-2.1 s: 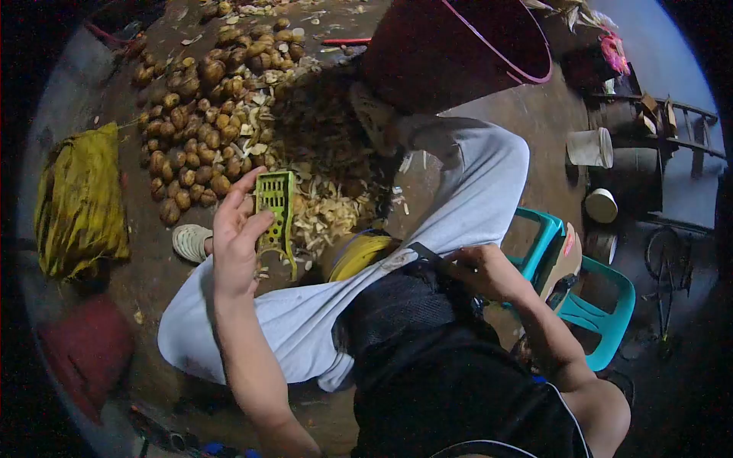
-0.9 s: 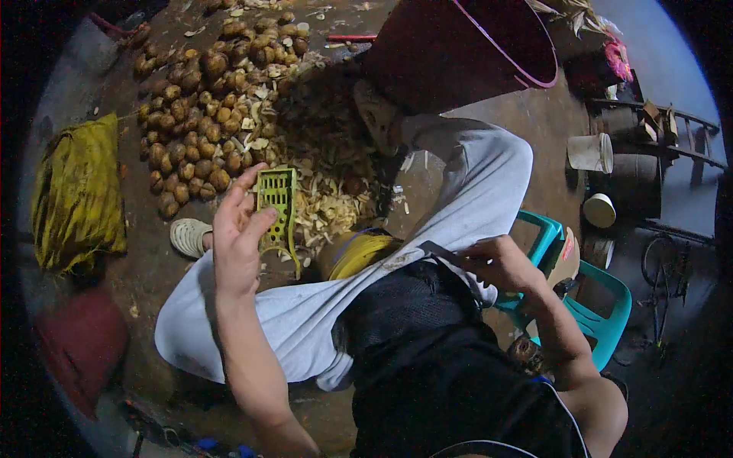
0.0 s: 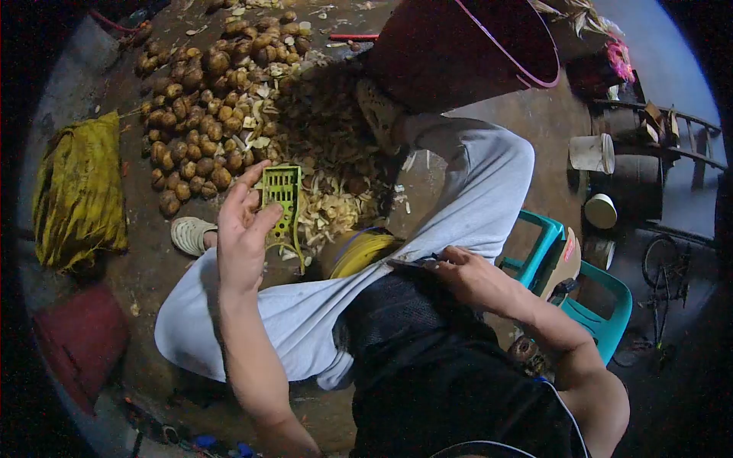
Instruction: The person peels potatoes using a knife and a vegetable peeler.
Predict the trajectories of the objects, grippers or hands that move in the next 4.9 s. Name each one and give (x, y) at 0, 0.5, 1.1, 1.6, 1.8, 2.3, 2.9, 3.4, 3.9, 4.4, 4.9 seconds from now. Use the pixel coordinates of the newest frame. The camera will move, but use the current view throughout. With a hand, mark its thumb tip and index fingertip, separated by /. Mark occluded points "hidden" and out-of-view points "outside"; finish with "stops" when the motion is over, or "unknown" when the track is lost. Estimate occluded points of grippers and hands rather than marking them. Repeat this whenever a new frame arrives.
knife with yellow-green handle: (433, 264) (434, 261) (449, 254) (435, 260) (432, 262) (443, 253) (455, 252) (457, 246) (453, 238) (443, 247) (439, 242)
right hand: (448, 282)/(433, 265) (448, 272)/(424, 261) (462, 266)/(444, 254) (450, 267)/(431, 258) (446, 267)/(429, 259) (452, 273)/(435, 254) (469, 267)/(456, 252) (465, 252)/(456, 241) (459, 234)/(447, 231) (452, 250)/(444, 235) (447, 247)/(440, 233)

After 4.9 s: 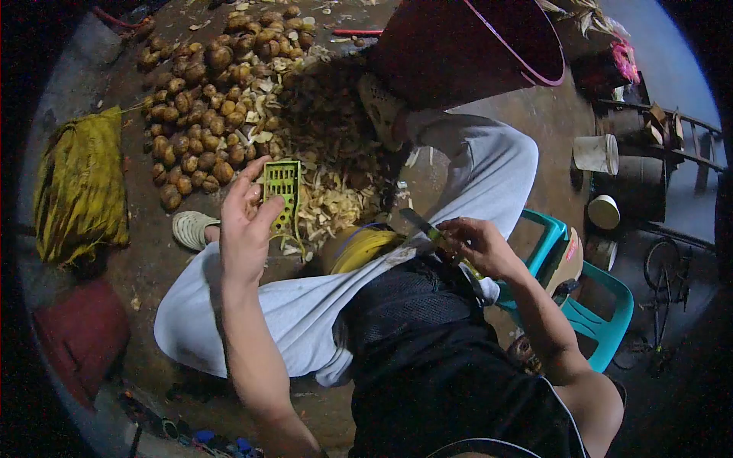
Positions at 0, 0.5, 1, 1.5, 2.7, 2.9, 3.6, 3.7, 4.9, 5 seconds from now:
green vegetable peeler with grater: (283, 203) (263, 190) (183, 209) (175, 211) (218, 181) (222, 179) (263, 153) (309, 129) (372, 54) (366, 55)
knife with yellow-green handle: (440, 239) (400, 152) (288, 221) (251, 188) (460, 55) (480, 47) (360, 53) (355, 87) (392, 31) (382, 25)
large potato: hidden hidden hidden hidden hidden hidden hidden hidden (298, 102) (304, 87)
left hand: (280, 200)/(270, 159) (259, 190)/(245, 151) (167, 205)/(153, 173) (158, 207)/(148, 174) (207, 173)/(199, 148) (211, 173)/(200, 146) (258, 162)/(244, 117) (297, 143)/(290, 101) (296, 111)/(286, 94) (305, 103)/(287, 72)
right hand: (448, 244)/(442, 230) (412, 139)/(401, 132) (288, 219)/(285, 211) (267, 198)/(257, 183) (474, 46)/(457, 39) (488, 45)/(475, 36) (358, 63)/(353, 63) (342, 114)/(346, 98) (421, 39)/(392, 26) (403, 39)/(379, 19)

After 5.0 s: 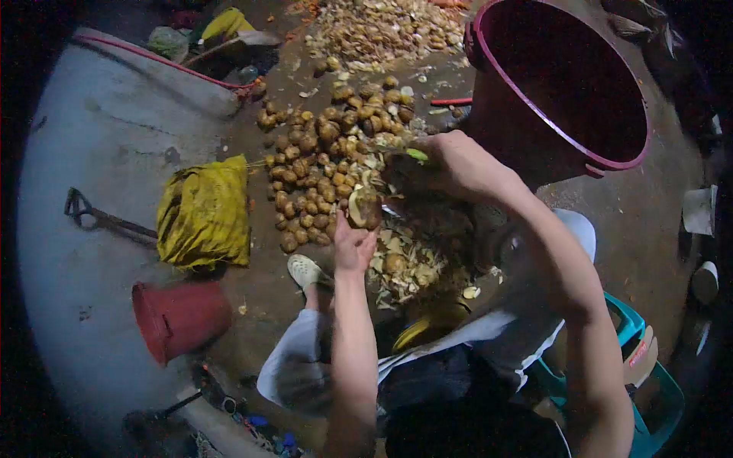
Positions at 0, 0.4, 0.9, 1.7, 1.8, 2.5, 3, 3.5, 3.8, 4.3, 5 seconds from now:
green vegetable peeler with grater: (401, 190) (366, 223) (391, 200) (409, 182) (410, 177) (381, 198) (384, 193) (385, 188) (385, 209) (395, 182) (386, 187)
knife with yellow-green handle: (415, 155) (375, 174) (394, 150) (423, 136) (426, 131) (390, 158) (397, 149) (401, 137) (368, 173) (381, 138) (378, 138)
large potato: (364, 208) (355, 237) (379, 236) (385, 242) (380, 244) (355, 237) (354, 246) (345, 240) (367, 241) (376, 257) (361, 253)
left hand: (363, 226)/(353, 193) (362, 260)/(343, 220) (377, 266)/(368, 212) (379, 271)/(376, 215) (374, 273)/(373, 216) (353, 264)/(343, 221) (343, 266)/(345, 222) (345, 255)/(336, 221) (374, 262)/(359, 219) (379, 291)/(372, 223) (336, 283)/(357, 229)
right hand: (435, 167)/(413, 147) (369, 214)/(369, 170) (396, 193)/(395, 157) (409, 186)/(412, 149) (412, 174)/(418, 142) (382, 192)/(382, 160) (384, 194)/(386, 158) (382, 178)/(391, 140) (378, 184)/(382, 164) (387, 152)/(401, 138) (377, 154)/(388, 144)

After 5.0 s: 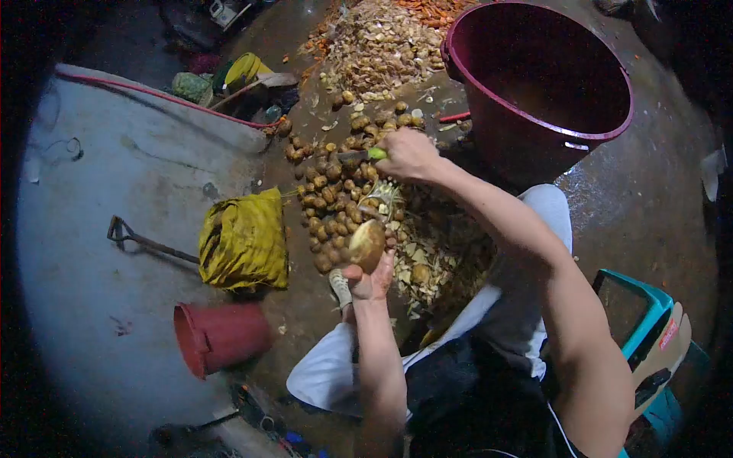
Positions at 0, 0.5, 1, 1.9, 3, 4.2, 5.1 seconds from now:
green vegetable peeler with grater: (386, 192) (377, 220) (383, 205) (389, 197) (384, 200) (373, 211) (375, 211)
knife with yellow-green handle: (374, 153) (357, 188) (371, 167) (380, 153) (379, 156) (371, 167) (377, 165)
left hand: (346, 269)/(364, 227) (355, 264)/(359, 225) (358, 272)/(366, 229) (342, 293)/(359, 231) (332, 290)/(348, 231) (323, 280)/(347, 227) (340, 247)/(353, 235)
right hand: (374, 166)/(384, 157) (371, 191)/(370, 177) (381, 177)/(389, 165) (382, 164)/(391, 154) (384, 170)/(387, 159) (373, 182)/(371, 167) (377, 184)/(377, 167)

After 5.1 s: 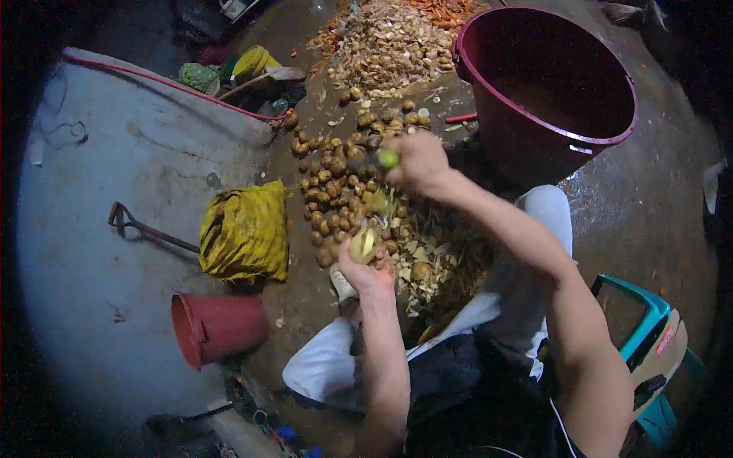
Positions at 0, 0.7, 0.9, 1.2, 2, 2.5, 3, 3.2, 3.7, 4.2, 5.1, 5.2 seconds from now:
green vegetable peeler with grater: (383, 204) (375, 223) (394, 189) (386, 193) (384, 222) (395, 195) (387, 216) (381, 219) (392, 194) (387, 216) (393, 196) (382, 218)
knife with yellow-green handle: (386, 158) (372, 187) (396, 148) (399, 148) (381, 185) (395, 147) (379, 172) (379, 174) (396, 148) (389, 172) (393, 146) (376, 169)
large potato: (364, 244) (363, 248) (362, 247) (360, 232) (375, 247) (375, 248) (375, 245) (372, 249) (354, 231) (368, 245) (369, 253) (372, 251)
left hand: (346, 238)/(360, 227) (343, 232)/(356, 220) (344, 238)/(359, 227) (337, 229)/(356, 217) (353, 232)/(366, 226) (357, 237)/(365, 227) (352, 239)/(364, 233) (353, 234)/(369, 228) (336, 238)/(348, 223) (379, 262)/(357, 222) (355, 270)/(365, 228) (360, 269)/(365, 233)
right hand: (386, 177)/(387, 160) (378, 201)/(379, 183) (391, 164)/(392, 144) (390, 159)/(393, 139) (389, 197)/(379, 177) (391, 168)/(392, 153) (385, 182)/(387, 171) (381, 188)/(375, 170) (395, 167)/(399, 148) (389, 186)/(390, 172) (388, 167)/(387, 153) (378, 186)/(373, 169)

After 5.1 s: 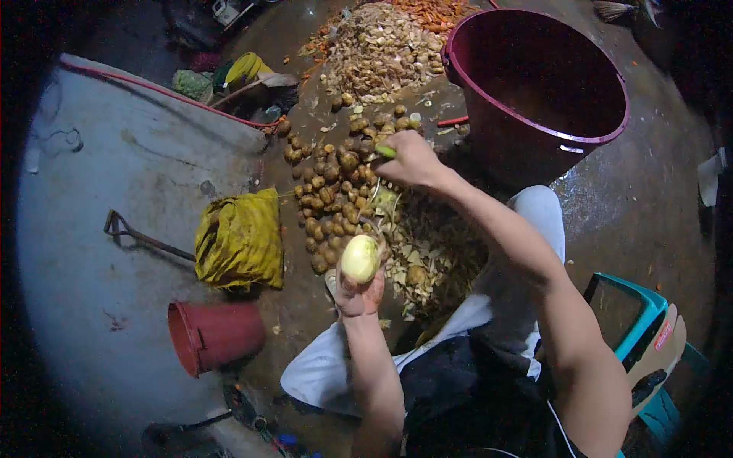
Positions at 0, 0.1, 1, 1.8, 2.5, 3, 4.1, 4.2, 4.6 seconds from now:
green vegetable peeler with grater: (385, 202) (373, 223) (382, 204) (388, 195) (386, 197) (380, 200) (384, 199) (374, 239) (384, 210)
knife with yellow-green handle: (384, 151) (367, 175) (381, 158) (394, 144) (391, 146) (387, 148) (388, 153) (375, 204) (392, 164)
large potato: (361, 259) (365, 256) (358, 252) (356, 253) (349, 249) (347, 253) (363, 261) (365, 264) (350, 257)
left hand: (348, 276)/(357, 234) (353, 275)/(357, 238) (343, 280)/(347, 237) (342, 278)/(346, 238) (332, 273)/(339, 235) (320, 281)/(344, 231) (351, 248)/(366, 241) (349, 241)/(365, 232) (332, 248)/(356, 242)
right hand: (379, 173)/(378, 159) (368, 192)/(364, 175) (380, 175)/(379, 160) (383, 165)/(388, 153) (381, 168)/(382, 154) (377, 167)/(385, 153) (385, 172)/(385, 156) (376, 216)/(370, 196) (387, 176)/(392, 160)

